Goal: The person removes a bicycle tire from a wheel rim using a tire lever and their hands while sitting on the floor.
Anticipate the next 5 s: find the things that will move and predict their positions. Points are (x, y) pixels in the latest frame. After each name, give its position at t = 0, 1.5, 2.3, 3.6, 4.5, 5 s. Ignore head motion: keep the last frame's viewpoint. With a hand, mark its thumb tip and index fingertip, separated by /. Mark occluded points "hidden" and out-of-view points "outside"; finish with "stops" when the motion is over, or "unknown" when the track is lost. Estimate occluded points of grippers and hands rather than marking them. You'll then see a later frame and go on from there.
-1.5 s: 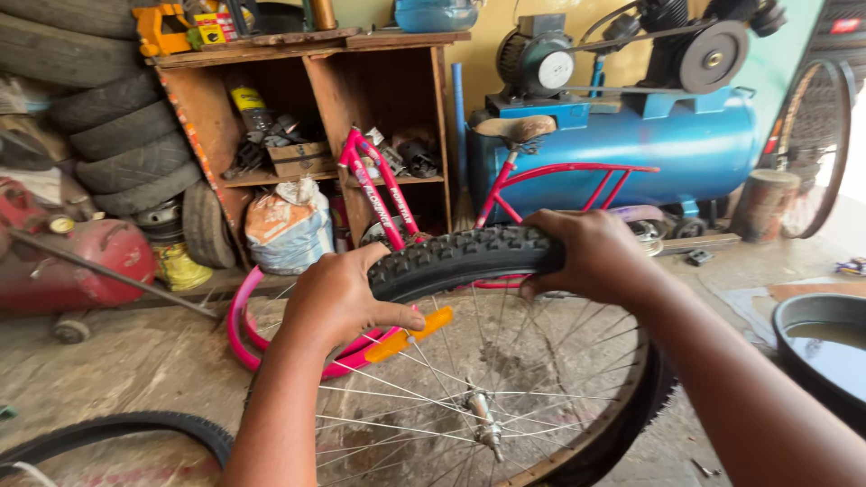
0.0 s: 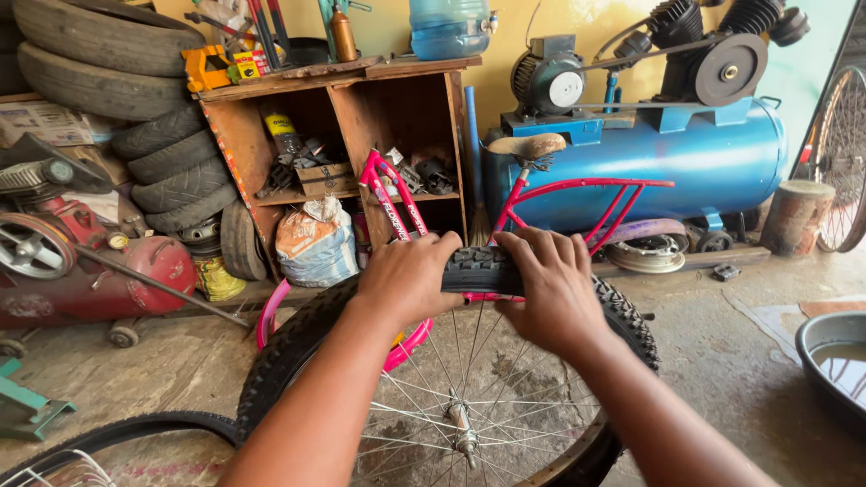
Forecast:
bicycle wheel with black knobby tire: (456, 410) (451, 418) (528, 378) (500, 381) (456, 411) (458, 397)
small metal valve pin: hidden hidden outside (658, 314) (483, 240) (475, 236)
left hand: (458, 303)/(447, 256) (483, 286)/(459, 253) (592, 267)/(558, 236) (573, 278)/(542, 248) (477, 239)/(463, 237) (466, 234)/(454, 237)
right hand: (495, 300)/(499, 232) (496, 314)/(489, 317) outside (678, 324)/(666, 313) (507, 282)/(500, 289) (460, 306)/(459, 296)

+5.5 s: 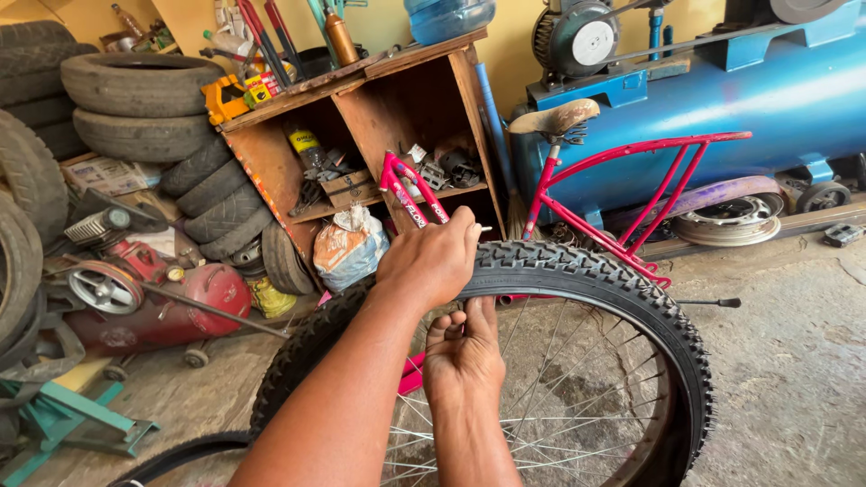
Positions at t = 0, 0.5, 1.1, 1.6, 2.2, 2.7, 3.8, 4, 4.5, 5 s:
bicycle wheel with black knobby tire: (480, 413) (473, 395) (475, 391) (477, 393) stops
right hand: (479, 299)/(485, 289) (471, 288)/(474, 276) (483, 277)/(468, 277) (499, 288)/(472, 294) (520, 305)/(524, 287) (490, 305)/(487, 309) (477, 301)/(478, 288) (470, 301)/(473, 290) (477, 285)/(482, 275) (497, 290)/(470, 296)

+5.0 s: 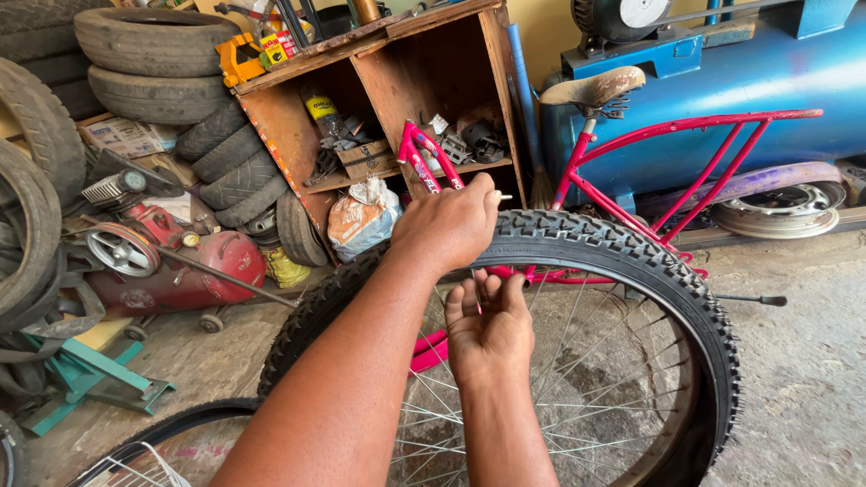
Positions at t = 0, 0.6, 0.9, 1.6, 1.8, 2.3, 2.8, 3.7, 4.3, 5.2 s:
bicycle wheel with black knobby tire: (495, 392) (494, 393) (495, 398) (484, 413) (468, 440) outside (484, 448) (518, 427) (542, 401) (541, 401)
left hand: (494, 193)/(482, 202) (491, 194)/(479, 199) (491, 195)/(478, 202) (487, 201)/(474, 204) (477, 221)/(466, 212) (545, 346)/(478, 256) (489, 308)/(487, 242) (400, 308)/(355, 250) (395, 303)/(399, 279) (432, 366)/(419, 289)
right hand: (523, 274)/(492, 279) (526, 274)/(489, 276) (526, 277)/(492, 280) (557, 234)/(547, 229) (494, 211)/(498, 187) (708, 219)/(691, 195) outside (499, 230)/(501, 228) (455, 301)/(458, 309) (456, 306)/(463, 297)

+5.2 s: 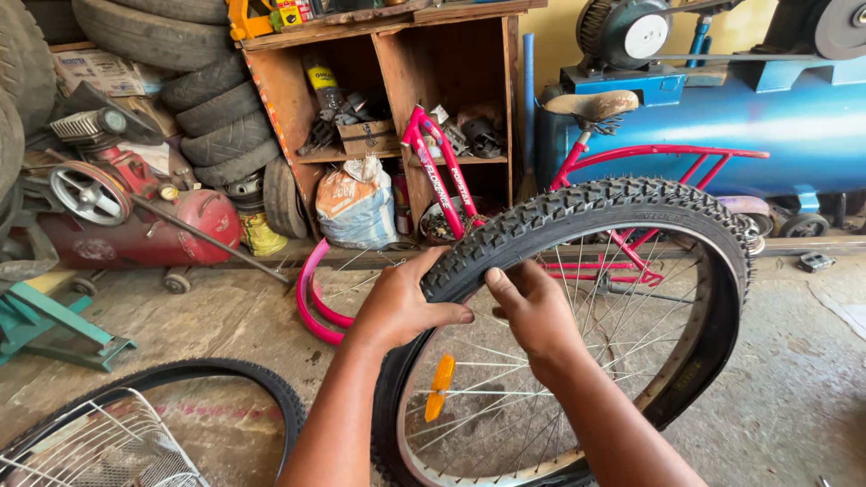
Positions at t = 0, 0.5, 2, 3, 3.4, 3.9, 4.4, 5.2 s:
bicycle wheel with black knobby tire: (558, 354) (575, 355) (570, 377) (535, 390) (548, 379) (529, 383) (521, 379) (502, 380)
left hand: (468, 320)/(456, 256) (495, 311)/(463, 248) (522, 269)/(475, 241) (536, 284)/(504, 235) (527, 265)/(493, 190) (517, 284)/(486, 238) (476, 254)/(441, 205) (482, 274)/(458, 209)
right hand: (490, 272)/(491, 267) (488, 265)/(480, 268) (605, 249)/(667, 187) (664, 316)/(711, 212) (622, 258)/(660, 214) (572, 303)/(595, 219) (615, 278)/(662, 231) (552, 266)/(561, 286)

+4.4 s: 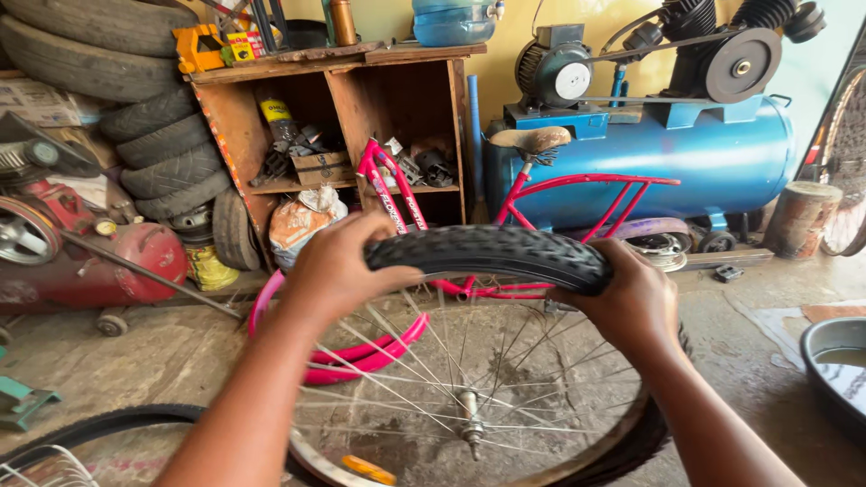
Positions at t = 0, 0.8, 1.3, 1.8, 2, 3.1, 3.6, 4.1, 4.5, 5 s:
bicycle wheel with black knobby tire: (474, 395) (456, 398) (465, 398) (474, 401) (471, 403) (501, 376) (522, 371) (538, 373) (540, 375) (531, 379)
left hand: (427, 280)/(393, 236) (433, 299)/(409, 240) (452, 293)/(434, 246) (467, 301)/(442, 245) (458, 310)/(434, 248) (404, 321)/(392, 258) (459, 302)/(446, 256) (478, 305)/(450, 266) (463, 316)/(439, 270) (449, 316)/(429, 274)
right hand: (552, 296)/(588, 253) (496, 288)/(505, 306) (531, 268)/(515, 263) (552, 266)/(531, 259) (544, 263)/(521, 268) (558, 268)/(573, 223) (537, 281)/(535, 290) (535, 279)/(524, 270) (538, 280)/(520, 273) (600, 262)/(583, 283)

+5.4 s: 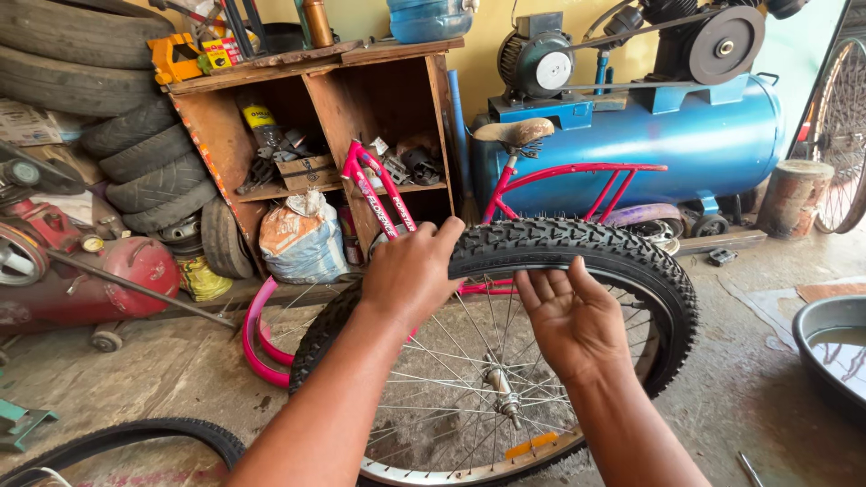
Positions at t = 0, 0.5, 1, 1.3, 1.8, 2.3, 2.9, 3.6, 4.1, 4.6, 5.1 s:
bicycle wheel with black knobby tire: (501, 372) (536, 374) (535, 379) (522, 377) (528, 379) (524, 388) (508, 359) (500, 362) (505, 357) (494, 357) (497, 367)
left hand: (468, 282)/(454, 234) (460, 299)/(432, 252) (459, 308)/(443, 275) (457, 303)/(429, 251) (483, 284)/(452, 240) (478, 301)/(463, 268) (416, 299)/(381, 286) (397, 323)/(373, 288) (400, 326)/(379, 289) (391, 330)/(359, 301) (401, 355)/(372, 305)
right hand: (579, 257)/(559, 251) (558, 254)/(542, 248) (549, 269)/(540, 276) (592, 258)/(581, 270) (577, 249)/(562, 247) (564, 259)/(548, 282) (514, 251)/(504, 249) (491, 276)/(476, 280) (505, 271)/(491, 264) (465, 283)/(451, 281) (485, 275)/(461, 298)

